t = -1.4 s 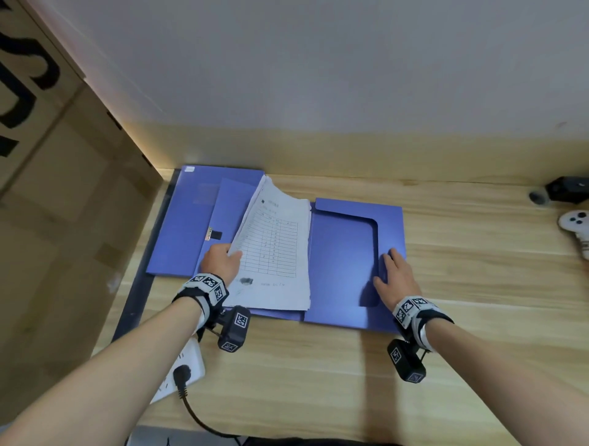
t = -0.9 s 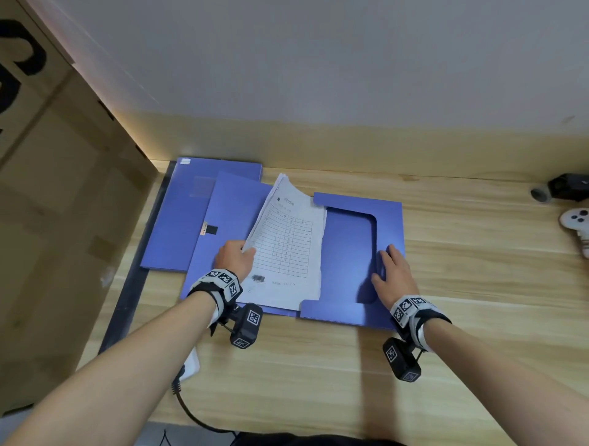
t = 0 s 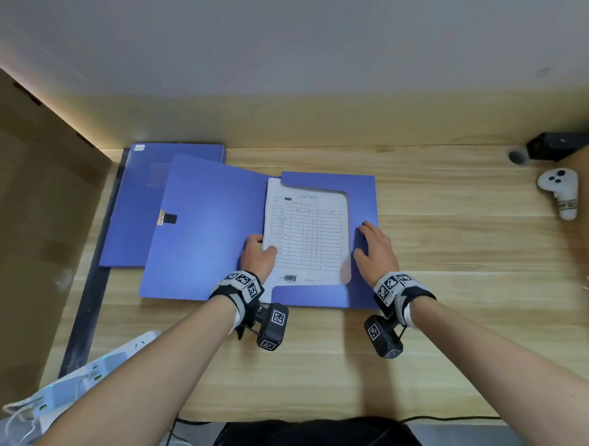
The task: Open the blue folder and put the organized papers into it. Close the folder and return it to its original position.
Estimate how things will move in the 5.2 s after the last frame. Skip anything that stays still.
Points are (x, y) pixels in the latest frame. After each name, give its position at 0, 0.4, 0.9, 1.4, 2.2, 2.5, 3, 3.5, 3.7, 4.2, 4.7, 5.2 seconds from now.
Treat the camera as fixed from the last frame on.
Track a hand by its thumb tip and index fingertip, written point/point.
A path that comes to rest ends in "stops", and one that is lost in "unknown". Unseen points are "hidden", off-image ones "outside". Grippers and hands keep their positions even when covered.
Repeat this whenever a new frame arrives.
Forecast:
stack of printed papers: (306, 237) (323, 236) (325, 235) (322, 237) (318, 242) (318, 242) hidden hidden hidden hidden hidden hidden
blue box folder: (322, 241) (331, 241) (334, 240) (333, 242) (324, 248) (321, 250) (330, 239) (339, 237) (340, 238) (338, 236) (329, 233) (226, 199)
left hand: (272, 248)/(267, 239) (310, 258)/(301, 241) (309, 268)/(301, 256) (299, 264)/(293, 248) (236, 307)/(230, 312) (239, 305)/(236, 301) (275, 302)/(289, 267) (295, 274)/(306, 253) (298, 269)/(308, 254) (295, 242)/(290, 235) (292, 235)/(280, 234) (182, 197)/(175, 197)
right hand: (360, 249)/(362, 226) (364, 250)/(363, 228) (367, 255)/(364, 230) (370, 259)/(365, 231) (359, 308)/(355, 276) (357, 311)/(356, 275) (372, 267)/(368, 262) (389, 255)/(400, 273) (387, 259)/(405, 281) (380, 227)/(386, 231) (374, 225)/(377, 231) (272, 193)/(280, 202)

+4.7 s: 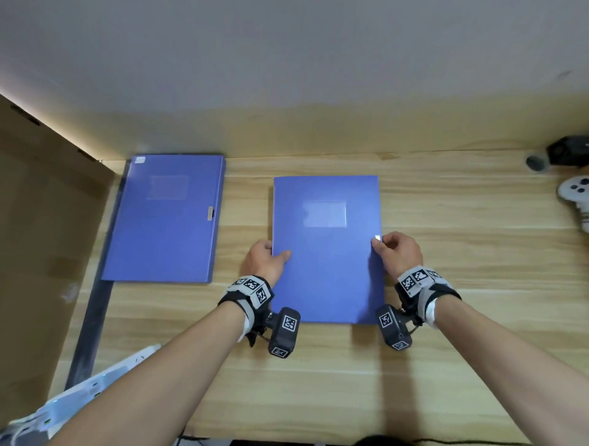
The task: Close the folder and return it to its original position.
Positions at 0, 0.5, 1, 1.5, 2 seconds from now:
blue box folder: (328, 248) (221, 216) (165, 211) (164, 214) (159, 214)
left hand: (290, 250)/(278, 249) (177, 214)/(171, 215) (122, 207)/(125, 205) (124, 211)/(112, 207) (118, 210)/(96, 197)
right hand: (375, 240)/(379, 246) (267, 210)/(277, 217) (195, 221)/(206, 207) (193, 226)/(198, 208) (200, 219)/(226, 203)

